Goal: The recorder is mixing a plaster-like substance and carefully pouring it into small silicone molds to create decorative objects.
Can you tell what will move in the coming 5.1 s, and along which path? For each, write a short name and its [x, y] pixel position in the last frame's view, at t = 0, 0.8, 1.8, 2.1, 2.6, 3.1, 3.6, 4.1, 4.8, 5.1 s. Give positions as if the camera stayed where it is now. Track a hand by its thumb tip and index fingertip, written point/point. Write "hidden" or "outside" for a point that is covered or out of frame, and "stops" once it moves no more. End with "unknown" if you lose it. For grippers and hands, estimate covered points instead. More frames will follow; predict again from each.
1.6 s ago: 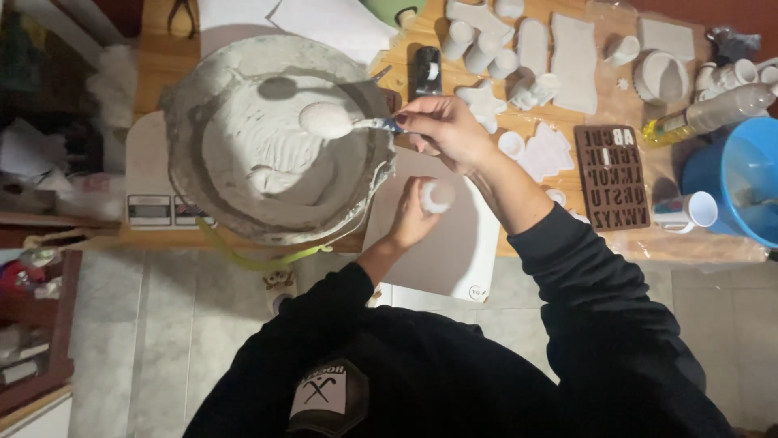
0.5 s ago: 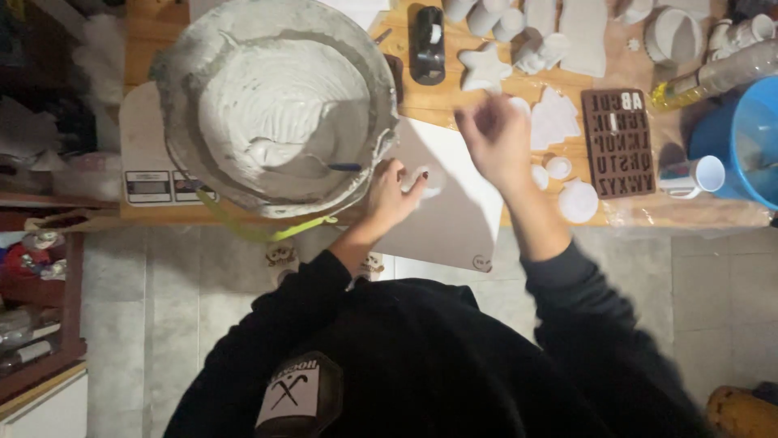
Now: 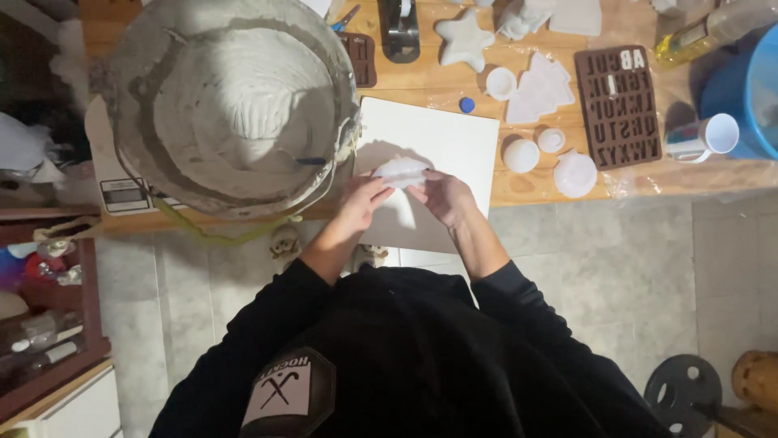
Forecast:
spoon with blue handle: [299, 159] [299, 159] [290, 100] [276, 111] [246, 133] [144, 57] outside outside [247, 118] [262, 127]
translucent cylindrical silicone mold: [401, 174] [408, 210] [137, 143] [136, 145] [85, 108] [122, 93] [117, 94] [117, 92] [102, 101] [113, 101]
left hand: [380, 178]/[381, 171] [421, 224]/[404, 175] [169, 146]/[113, 106] [169, 148]/[108, 103] [125, 116]/[52, 74] [155, 127]/[115, 69] [153, 135]/[112, 65] [153, 137]/[110, 68] [138, 117]/[96, 80] [147, 118]/[105, 81]
right hand: [429, 173]/[425, 165] [428, 181]/[414, 177] [305, 114]/[313, 121] [295, 156]/[308, 158] [269, 130]/[273, 139] [221, 51]/[230, 25] outside outside [271, 123]/[272, 113] [279, 134]/[283, 131]

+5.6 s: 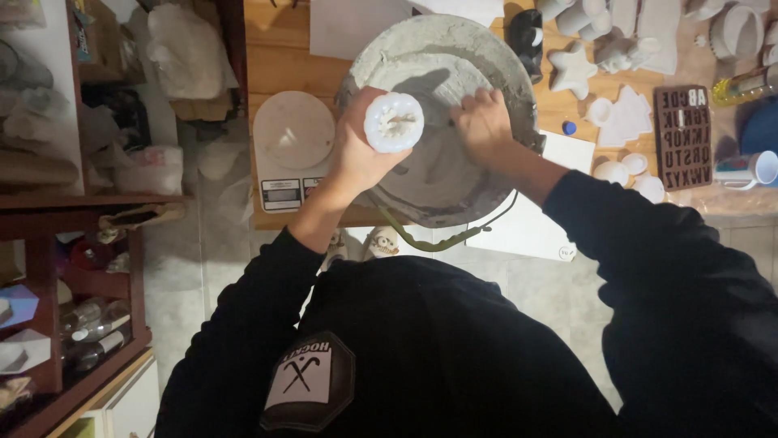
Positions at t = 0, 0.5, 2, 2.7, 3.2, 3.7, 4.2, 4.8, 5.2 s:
spoon with blue handle: [445, 156] [441, 163] [616, 114] [584, 129] [655, 96] [456, 156] hidden hidden hidden
translucent cylindrical silicone mold: [393, 123] [395, 126] [477, 131] [477, 129] [456, 127] [436, 139] [449, 146] stops
left hand: [413, 139]/[398, 105] [415, 141]/[397, 108] [495, 165]/[489, 106] [494, 165]/[492, 98] [477, 161]/[467, 106] [464, 170]/[448, 119] [475, 173]/[461, 130] [482, 177]/[470, 135] [478, 174]/[463, 132]
right hand: [462, 122]/[457, 114] [447, 168]/[443, 163] [748, 116]/[731, 105] [747, 152]/[702, 131] [767, 116]/[773, 102] [473, 163]/[473, 161] [456, 178]/[452, 175] [447, 174]/[437, 162] [448, 171]/[439, 160]

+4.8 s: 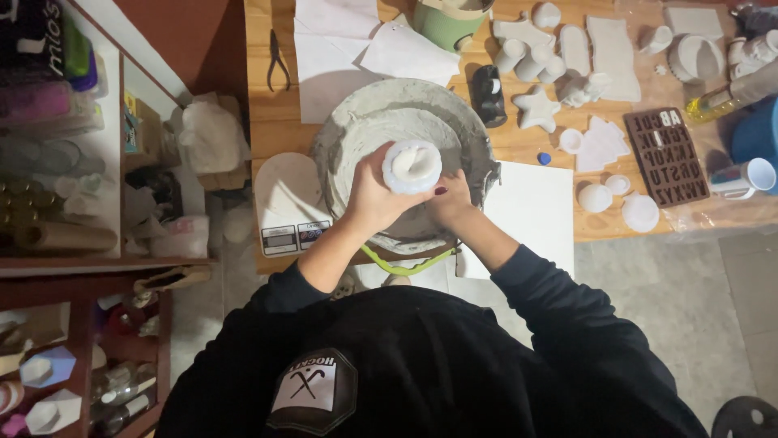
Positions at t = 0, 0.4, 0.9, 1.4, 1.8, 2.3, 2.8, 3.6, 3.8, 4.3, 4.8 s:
spoon with blue handle: hidden hidden hidden hidden hidden [409, 198] [491, 109] [457, 152] [458, 152] [474, 149] [437, 183]
translucent cylindrical silicone mold: [411, 167] [409, 166] [409, 164] [395, 160] [379, 155] [374, 150] [383, 151] [390, 148] [389, 147] [383, 152] [422, 172]
left hand: [439, 188]/[424, 155] [435, 186]/[419, 154] [436, 188]/[419, 153] [423, 186]/[399, 147] [413, 178]/[386, 141] [409, 172]/[383, 136] [413, 177]/[390, 141] [421, 175]/[397, 132] [418, 176]/[396, 132] [411, 176]/[391, 142] [450, 199]/[429, 161]
right hand: [430, 202]/[421, 193] [431, 199]/[422, 191] [425, 199]/[411, 185] [426, 188]/[430, 178] [413, 178]/[412, 176] [433, 189]/[428, 189] [543, 102]/[536, 89] [505, 161]/[485, 158] [508, 168]/[485, 149] [495, 153]/[492, 141] [431, 207]/[426, 196]

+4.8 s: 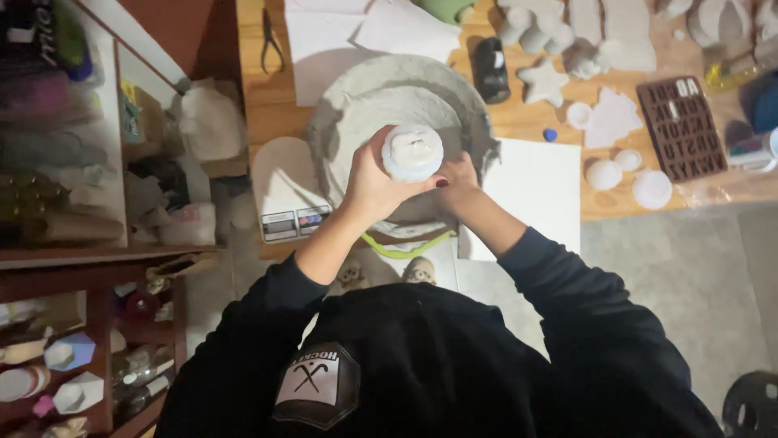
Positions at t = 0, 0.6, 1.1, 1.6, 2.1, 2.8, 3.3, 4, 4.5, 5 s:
spoon with blue handle: [467, 168] [463, 209] stops
translucent cylindrical silicone mold: [412, 153] [597, 208] [592, 207] [585, 205] [579, 204] [569, 208] [540, 202] [542, 204] [537, 205] [537, 209]
left hand: [442, 181]/[419, 142] [622, 238]/[600, 193] [594, 235]/[581, 197] [577, 197]/[573, 196] [564, 199]/[561, 193] [560, 198]/[556, 196] [520, 202]/[522, 196] [535, 223]/[531, 196] [527, 221]/[528, 199] [528, 219]/[528, 207]
right hand: [431, 192]/[426, 181] [616, 220]/[602, 215] [614, 205]/[595, 202] [606, 205]/[591, 206] [601, 202]/[586, 198] [589, 204]/[588, 198] [569, 211]/[566, 199] [537, 224]/[558, 187] [541, 231]/[544, 197] [537, 222]/[533, 207]

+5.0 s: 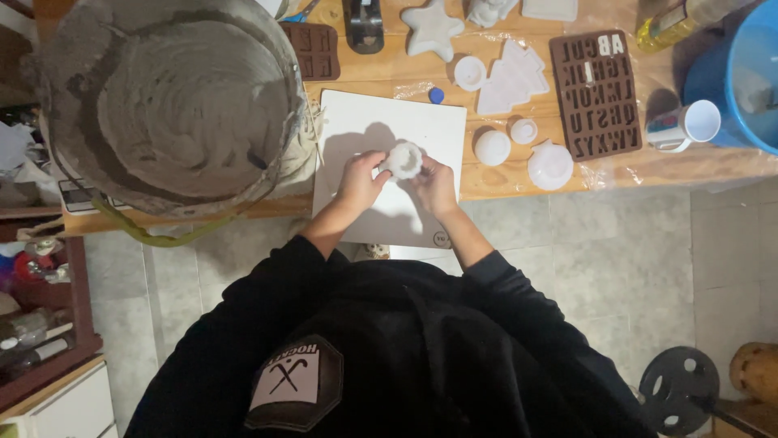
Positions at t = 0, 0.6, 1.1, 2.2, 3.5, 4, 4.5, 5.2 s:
left hand: [390, 172]/[389, 156] [385, 173]/[386, 162] [385, 175]/[391, 160] [393, 177]/[394, 148] [393, 174]/[393, 152] [411, 186]/[410, 136] [412, 182]/[408, 134] [413, 183]/[404, 132]
right hand: [408, 176]/[403, 157] [404, 179]/[404, 158] [408, 184]/[410, 161] [411, 181]/[412, 149] [406, 183]/[407, 149] [426, 174]/[446, 130] [446, 142]/[419, 145] [441, 130]/[414, 138]

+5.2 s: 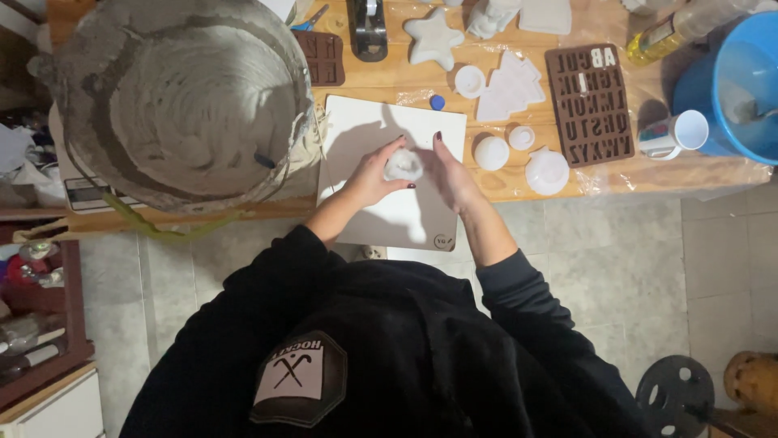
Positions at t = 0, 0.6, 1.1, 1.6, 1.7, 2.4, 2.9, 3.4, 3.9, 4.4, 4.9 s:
spoon with blue handle: [257, 157] [257, 157] [257, 157] [257, 157] [257, 157] [257, 157] [226, 154] [198, 151] [225, 150] [270, 172] [296, 156]
translucent cylindrical silicone mold: [404, 167] [403, 169] [404, 165] [405, 167] [404, 165] [400, 150] stops
plaster-coated bucket with green handle: [181, 101] [181, 101] [181, 101] [181, 101] [181, 101] [181, 101] [148, 72] [168, 83] [179, 94] [226, 112] [230, 91]
left hand: [412, 187]/[403, 138] [410, 188]/[402, 139] [409, 189]/[402, 140] [408, 187]/[402, 140] [408, 189]/[401, 141] [357, 207]/[349, 169] [140, 189]/[158, 184] [177, 201]/[171, 189] [185, 218]/[177, 209] [226, 227]/[215, 221] [236, 215]/[221, 216]
right hand: [439, 136]/[412, 145] [431, 136]/[409, 153] [434, 130]/[431, 138] [423, 131]/[402, 141] [427, 129]/[426, 136] [360, 91]/[349, 83] [252, 125]/[253, 119] [216, 148]/[202, 140] [253, 151]/[235, 142] [279, 174]/[284, 169] [336, 171]/[333, 171]

